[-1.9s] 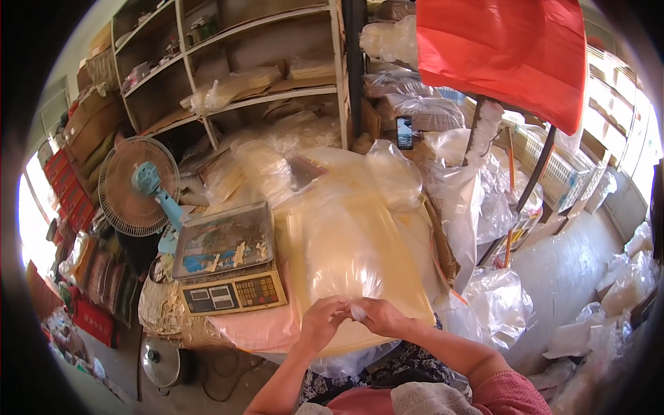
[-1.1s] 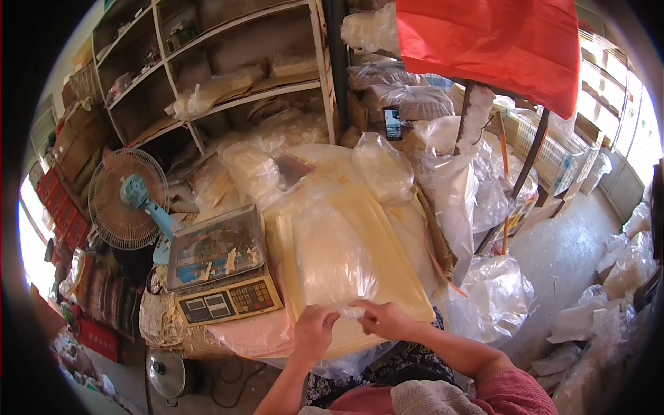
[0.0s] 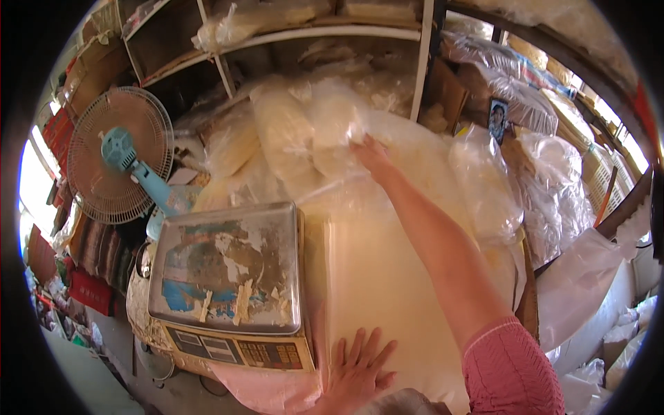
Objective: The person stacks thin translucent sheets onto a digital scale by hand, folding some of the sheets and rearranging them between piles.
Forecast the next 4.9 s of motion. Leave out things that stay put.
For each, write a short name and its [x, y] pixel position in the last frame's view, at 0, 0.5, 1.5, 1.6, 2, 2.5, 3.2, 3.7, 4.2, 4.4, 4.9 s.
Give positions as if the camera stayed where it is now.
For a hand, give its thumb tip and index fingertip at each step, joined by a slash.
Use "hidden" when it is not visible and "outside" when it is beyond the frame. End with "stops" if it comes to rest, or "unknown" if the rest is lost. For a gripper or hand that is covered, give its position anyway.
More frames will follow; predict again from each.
thin pale yellow sheet: [394, 306] [394, 306] [405, 299] [405, 307] [405, 304] [414, 273] [417, 257] [434, 271] [398, 337] [397, 335] [395, 316]
left hand: [394, 374]/[392, 344] [392, 368]/[391, 338] outside/[325, 402] outside/[325, 404] outside/[369, 413] [384, 356]/[365, 327] [374, 308]/[358, 280] [366, 315]/[354, 285] [327, 400]/[347, 398] [335, 401]/[348, 397] [329, 392]/[331, 381]
right hand: [349, 147]/[356, 137] [433, 261]/[427, 249] outside outside/[390, 410] [406, 392]/[412, 386] [462, 368]/[465, 358] [498, 389]/[502, 378] outside outside [493, 389]/[479, 387] [487, 378]/[485, 368]

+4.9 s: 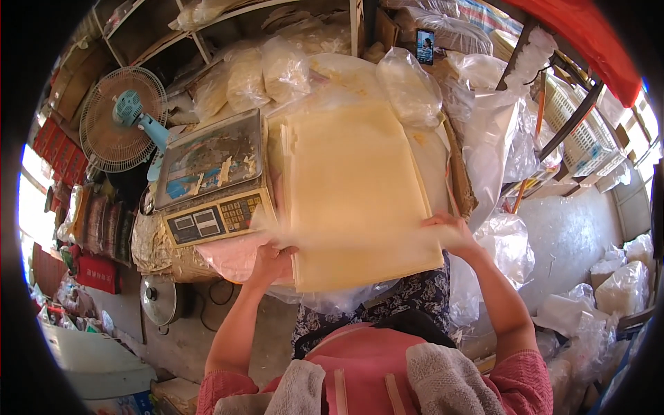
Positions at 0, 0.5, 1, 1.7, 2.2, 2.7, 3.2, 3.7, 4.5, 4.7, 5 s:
thin pale yellow sheet: [355, 207] [355, 185] [349, 186] [347, 204] [345, 206] [349, 195] [350, 196] [225, 163] [203, 170] stops
thin pale yellow sheet: [340, 140] [340, 140] [340, 140] [340, 140] [340, 140] [340, 140] [340, 140] [340, 140] [299, 225] [304, 213] [343, 167]
left hand: [293, 252]/[295, 243] [341, 243]/[332, 214] [298, 237]/[300, 222] [311, 255]/[306, 243] [330, 247]/[324, 218] [318, 197]/[302, 181] [337, 206]/[320, 182] [223, 190]/[208, 169] [304, 272]/[295, 257] [338, 273]/[342, 258] [351, 264]/[351, 242]
right hand: [430, 233]/[426, 223] [418, 207]/[424, 192] [371, 224]/[371, 198] [396, 239]/[396, 224] [380, 232]/[375, 189] [386, 194]/[400, 195] [371, 203]/[371, 182] [376, 242]/[378, 223] [343, 241]/[344, 240] [354, 259]/[353, 235] [395, 176]/[398, 172]

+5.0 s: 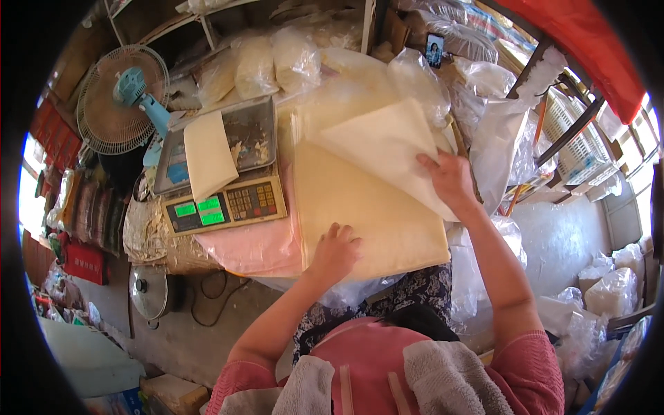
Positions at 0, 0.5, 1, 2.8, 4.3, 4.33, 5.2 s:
thin pale yellow sheet: [379, 156] [421, 76] [385, 187] [389, 164] [368, 189] [368, 189] [381, 186]
left hand: [361, 257]/[362, 235] [367, 230]/[359, 193] [318, 246]/[332, 234] [332, 215]/[331, 199] [325, 190]/[311, 182] [326, 188]/[311, 179] [359, 220]/[345, 202]
right hand: [414, 171]/[416, 167] [457, 119]/[451, 102] [431, 262]/[423, 250] [369, 217]/[359, 192] [407, 185]/[417, 198] [406, 183]/[417, 196] [395, 215]/[403, 205]

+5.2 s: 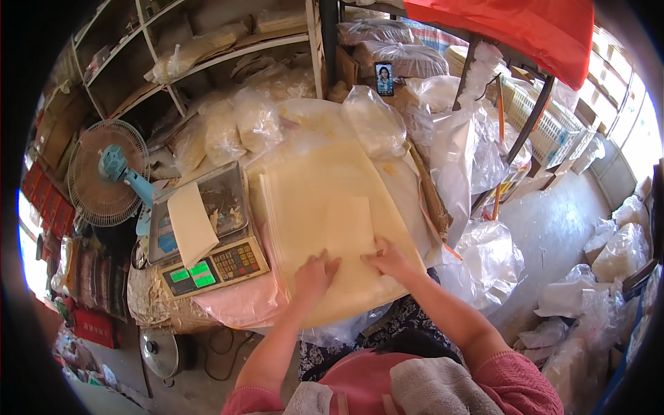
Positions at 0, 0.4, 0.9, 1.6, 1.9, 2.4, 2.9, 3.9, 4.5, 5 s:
thin pale yellow sheet: [349, 228] [232, 208] [194, 220] stops
thin pale yellow sheet: [316, 192] [316, 192] [316, 192] [316, 192] [316, 192] [333, 238] [330, 225] [397, 152] [346, 238] [343, 245]
left hand: [334, 264]/[320, 250] [229, 242]/[200, 217] [184, 235]/[173, 219] [191, 232]/[170, 217] [270, 295]/[251, 277] [300, 315]/[287, 298] [323, 307]/[321, 288] [337, 264]/[313, 236] [315, 283]/[304, 264] [291, 299]/[295, 290]
right hand: [368, 252]/[375, 240] [331, 256]/[326, 240] [365, 264]/[360, 257] [329, 310]/[328, 307] [321, 315]/[324, 312] [310, 299]/[313, 298] [348, 242]/[347, 239] [440, 83]/[442, 76] [393, 310]/[374, 299] [451, 275]/[443, 260]

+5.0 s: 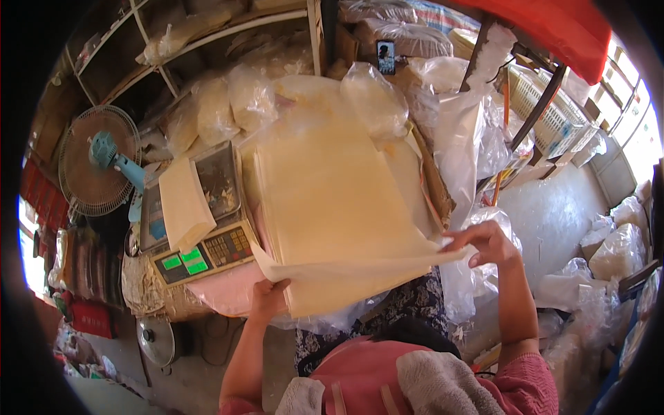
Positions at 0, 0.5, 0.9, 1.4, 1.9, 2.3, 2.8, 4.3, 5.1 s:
thin pale yellow sheet: [342, 228] [338, 224] [342, 228] [342, 214] [332, 228] [328, 229] [331, 223] [187, 198] [184, 199]
thin pale yellow sheet: [318, 164] [318, 164] [318, 164] [318, 164] [318, 164] [318, 164] [318, 164] [318, 164] [294, 243]
left hand: [287, 283]/[290, 274] [302, 253]/[286, 232] [335, 273]/[324, 243] [296, 267]/[292, 246] [300, 276]/[294, 255] [323, 272]/[307, 240] [291, 235]/[278, 217] [178, 215]/[163, 201] [298, 298]/[276, 279]
right hand: [455, 262]/[447, 246] [407, 225]/[411, 214] [390, 229]/[390, 202] [341, 256]/[319, 237] [380, 246]/[379, 238] [365, 239]/[373, 205] [377, 217]/[389, 224] [347, 249]/[341, 237] [328, 273]/[328, 273]

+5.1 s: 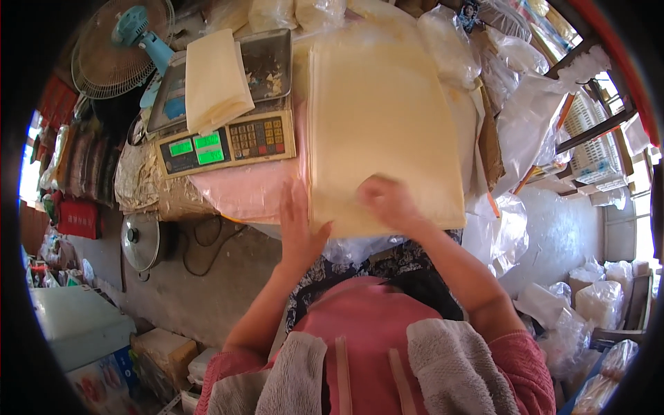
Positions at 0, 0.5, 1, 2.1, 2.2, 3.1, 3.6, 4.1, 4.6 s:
thin pale yellow sheet: [382, 140] [416, 110] [436, 67] [449, 126] [432, 127] [406, 139] [415, 137] [420, 152] [403, 142]
left hand: [325, 216]/[307, 187] [353, 219]/[355, 198] [399, 201]/[408, 173] [346, 194]/[369, 180] [337, 204]/[358, 192] [361, 202]/[357, 174] [328, 192]/[336, 179] [322, 186]/[323, 162] [352, 179]/[336, 142]
right hand: [365, 197]/[364, 197] [436, 126]/[434, 128] [438, 82]/[439, 80] [436, 223]/[423, 198] [448, 220]/[438, 201] [443, 157]/[457, 134] [399, 183]/[399, 156] [419, 206]/[411, 191] [419, 181]/[427, 179]

